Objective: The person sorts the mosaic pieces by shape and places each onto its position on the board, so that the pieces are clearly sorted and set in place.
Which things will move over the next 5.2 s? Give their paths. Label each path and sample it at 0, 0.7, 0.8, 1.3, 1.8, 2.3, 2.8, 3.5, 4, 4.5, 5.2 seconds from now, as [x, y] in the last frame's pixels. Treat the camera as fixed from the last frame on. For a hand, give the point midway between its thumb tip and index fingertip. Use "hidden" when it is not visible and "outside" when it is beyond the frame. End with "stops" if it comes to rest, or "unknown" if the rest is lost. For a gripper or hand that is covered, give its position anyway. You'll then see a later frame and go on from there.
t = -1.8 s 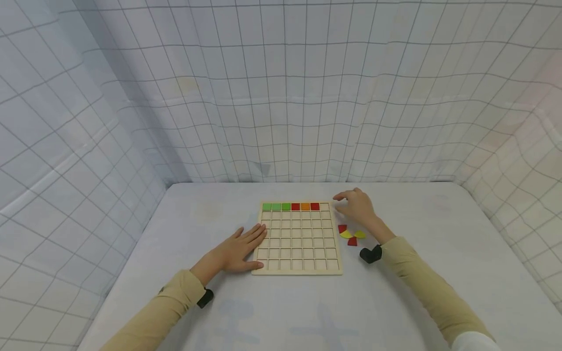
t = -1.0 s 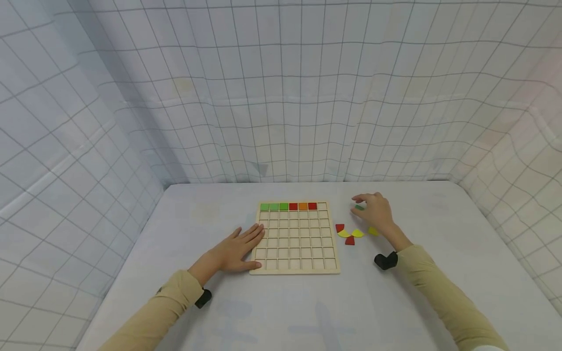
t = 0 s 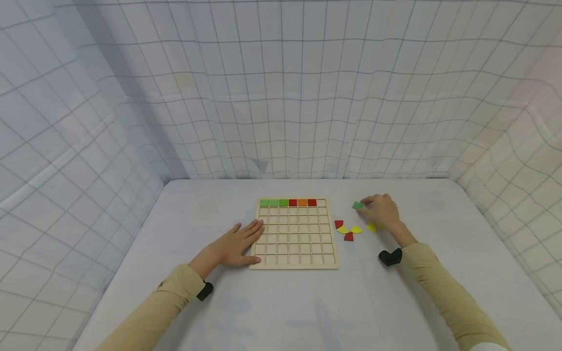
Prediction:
green square tile: [357, 206] [357, 206] [356, 206] [357, 206] [355, 204] [345, 203] [335, 200] [324, 201] stops
right hand: [351, 206] [351, 208] [351, 208] [351, 208] [348, 205] [338, 203] [328, 201] [317, 200] [315, 201] [314, 201] [319, 200]

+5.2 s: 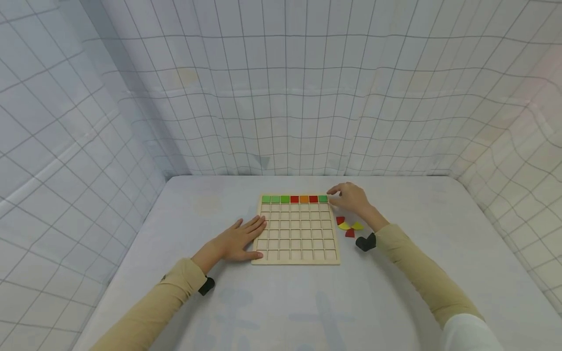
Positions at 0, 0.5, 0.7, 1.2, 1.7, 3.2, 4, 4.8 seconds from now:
yellow quarter-circle tile: [357, 226] [357, 226] [357, 226] [357, 226] [357, 226] [358, 223] [347, 211] [329, 206]
right hand: [320, 197] [329, 203] [333, 206] [343, 217] [348, 225] [351, 224] [339, 212] [321, 207]

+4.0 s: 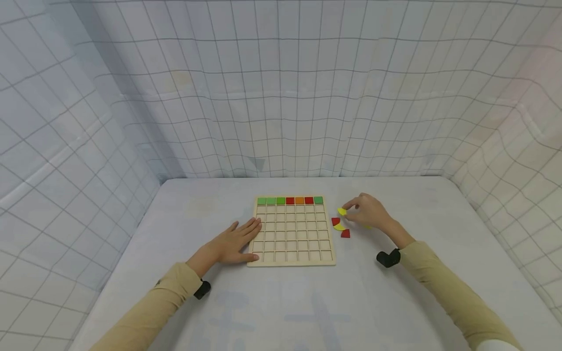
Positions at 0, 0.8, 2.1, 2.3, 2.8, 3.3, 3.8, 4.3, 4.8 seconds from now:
yellow quarter-circle tile: [342, 212] [324, 207] stops
right hand: [335, 213] [317, 208] [312, 208] [312, 208] [313, 207] [324, 211] [328, 220] stops

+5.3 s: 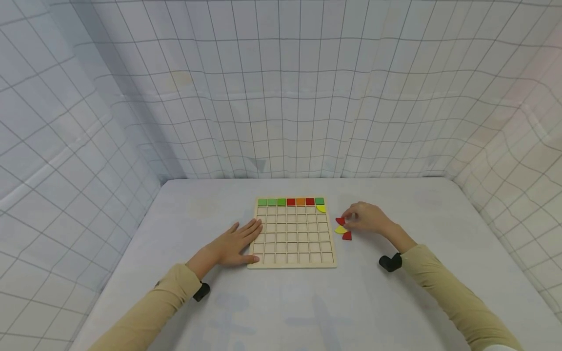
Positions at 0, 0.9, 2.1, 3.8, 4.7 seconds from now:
red quarter-circle tile: [340, 220] [337, 214] [316, 207] [311, 208] [310, 208]
right hand: [335, 223] [332, 216] [310, 210] [305, 209] [304, 209]

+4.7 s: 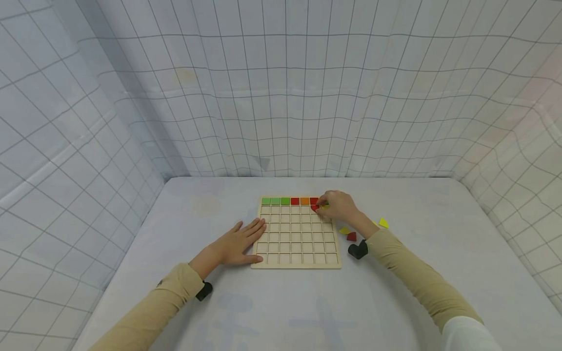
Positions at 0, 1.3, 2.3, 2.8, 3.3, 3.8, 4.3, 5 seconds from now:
right hand: [308, 208] [316, 209] [335, 225] [335, 229] stops

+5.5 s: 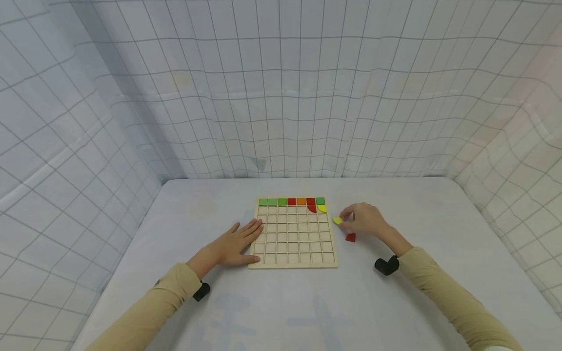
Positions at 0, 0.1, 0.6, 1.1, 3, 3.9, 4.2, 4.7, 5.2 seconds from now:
yellow quarter-circle tile: [337, 220] [337, 219] [330, 211] [318, 207] [302, 208] stops
right hand: [331, 222] [331, 220] [323, 213] [311, 209] [296, 208] [296, 208] [295, 208] [302, 208] [319, 209]

